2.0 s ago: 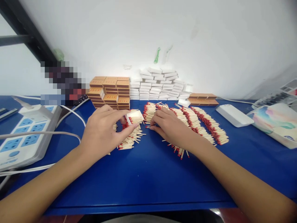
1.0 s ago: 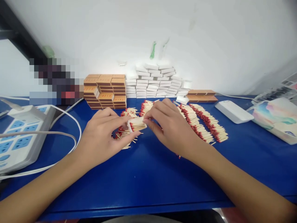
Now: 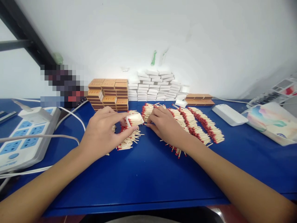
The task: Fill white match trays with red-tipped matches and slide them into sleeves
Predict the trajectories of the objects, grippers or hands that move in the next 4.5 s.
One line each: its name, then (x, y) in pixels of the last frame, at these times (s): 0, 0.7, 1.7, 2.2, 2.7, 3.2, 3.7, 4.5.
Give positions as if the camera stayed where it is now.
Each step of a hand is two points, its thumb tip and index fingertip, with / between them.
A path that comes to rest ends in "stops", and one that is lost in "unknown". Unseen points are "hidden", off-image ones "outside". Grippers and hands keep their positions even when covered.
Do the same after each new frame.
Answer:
white match tray: (135, 120) (138, 126) (134, 118) (134, 119) (135, 120) (134, 120) (138, 126) (133, 117)
left hand: (135, 126)/(133, 116) (140, 132)/(137, 122) (136, 124)/(132, 115) (136, 126)/(131, 115) (136, 126)/(132, 118) (136, 127)/(132, 118) (140, 133)/(138, 121) (135, 123)/(130, 114)
right hand: (148, 123)/(149, 125) (142, 122)/(143, 124) (150, 122)/(149, 124) (152, 122)/(153, 124) (151, 125)/(154, 126) (151, 119)/(152, 122) (144, 125)/(146, 128) (150, 121)/(150, 124)

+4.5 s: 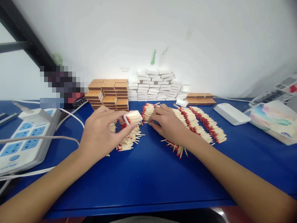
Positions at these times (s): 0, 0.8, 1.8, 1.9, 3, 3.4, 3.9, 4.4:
white match tray: (133, 117) (138, 125) (134, 116) (133, 116) (133, 121) (139, 128) (140, 131) (139, 126)
left hand: (135, 123)/(131, 115) (141, 132)/(137, 121) (135, 122)/(129, 115) (135, 122)/(129, 115) (136, 126)/(131, 118) (141, 134)/(138, 125) (143, 137)/(142, 126) (141, 133)/(137, 124)
right hand: (151, 122)/(150, 124) (146, 121)/(147, 125) (151, 121)/(151, 122) (151, 121)/(151, 123) (152, 119)/(152, 122) (143, 123)/(144, 126) (143, 126)/(145, 129) (151, 120)/(150, 122)

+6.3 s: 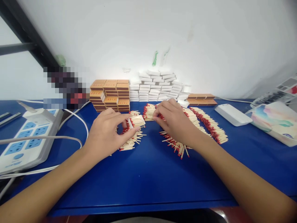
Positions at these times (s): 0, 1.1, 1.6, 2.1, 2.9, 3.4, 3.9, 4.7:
right hand: (154, 119)/(155, 121) (153, 122)/(152, 123) (152, 123)/(154, 125) (148, 119)/(149, 122) (153, 119)/(151, 122) (152, 124)/(153, 125) (152, 124)/(152, 124) (153, 125)/(153, 126)

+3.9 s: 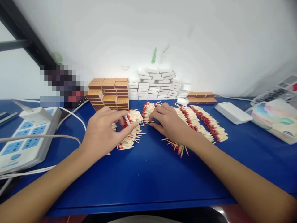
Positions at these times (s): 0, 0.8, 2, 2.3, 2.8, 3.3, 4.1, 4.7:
white match tray: (134, 118) (134, 118) (136, 118) (133, 117) (134, 119) (136, 123) (133, 116) (133, 116)
left hand: (136, 123)/(131, 115) (137, 124)/(132, 115) (137, 125)/(133, 117) (136, 122)/(130, 114) (137, 124)/(131, 118) (139, 129)/(136, 121) (136, 121)/(129, 115) (136, 122)/(130, 115)
right hand: (151, 122)/(151, 122) (152, 123)/(153, 124) (151, 118)/(150, 121) (151, 122)/(151, 124) (154, 114)/(154, 117) (144, 124)/(143, 125) (153, 123)/(153, 123) (151, 120)/(152, 121)

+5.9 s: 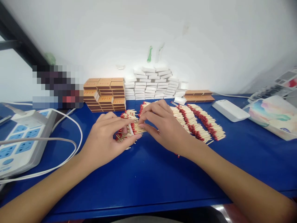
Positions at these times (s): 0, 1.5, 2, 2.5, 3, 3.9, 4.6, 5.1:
right hand: (143, 122)/(141, 126) (142, 126)/(145, 125) (144, 126)/(147, 127) (145, 126)/(147, 131) (145, 126)/(145, 128) (144, 127)/(146, 129) (198, 77)/(200, 85) (163, 94)/(166, 101)

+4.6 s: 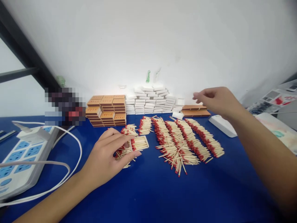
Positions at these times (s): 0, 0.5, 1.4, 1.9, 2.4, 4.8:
white match tray: (140, 144) (141, 146) (131, 134) (134, 135) (133, 144) hidden
orange matchbox sleeve: (120, 116) (120, 116) (140, 113) (151, 133) (143, 141) hidden
left hand: (138, 153)/(136, 139) (138, 155)/(138, 140) (132, 141)/(129, 129) (134, 144)/(131, 130) (137, 153)/(136, 135) (134, 151)/(137, 145)
right hand: (193, 96)/(195, 104) (162, 112)/(164, 118) (142, 114)/(147, 119) (156, 130)/(159, 138) (152, 137)/(147, 123) unknown

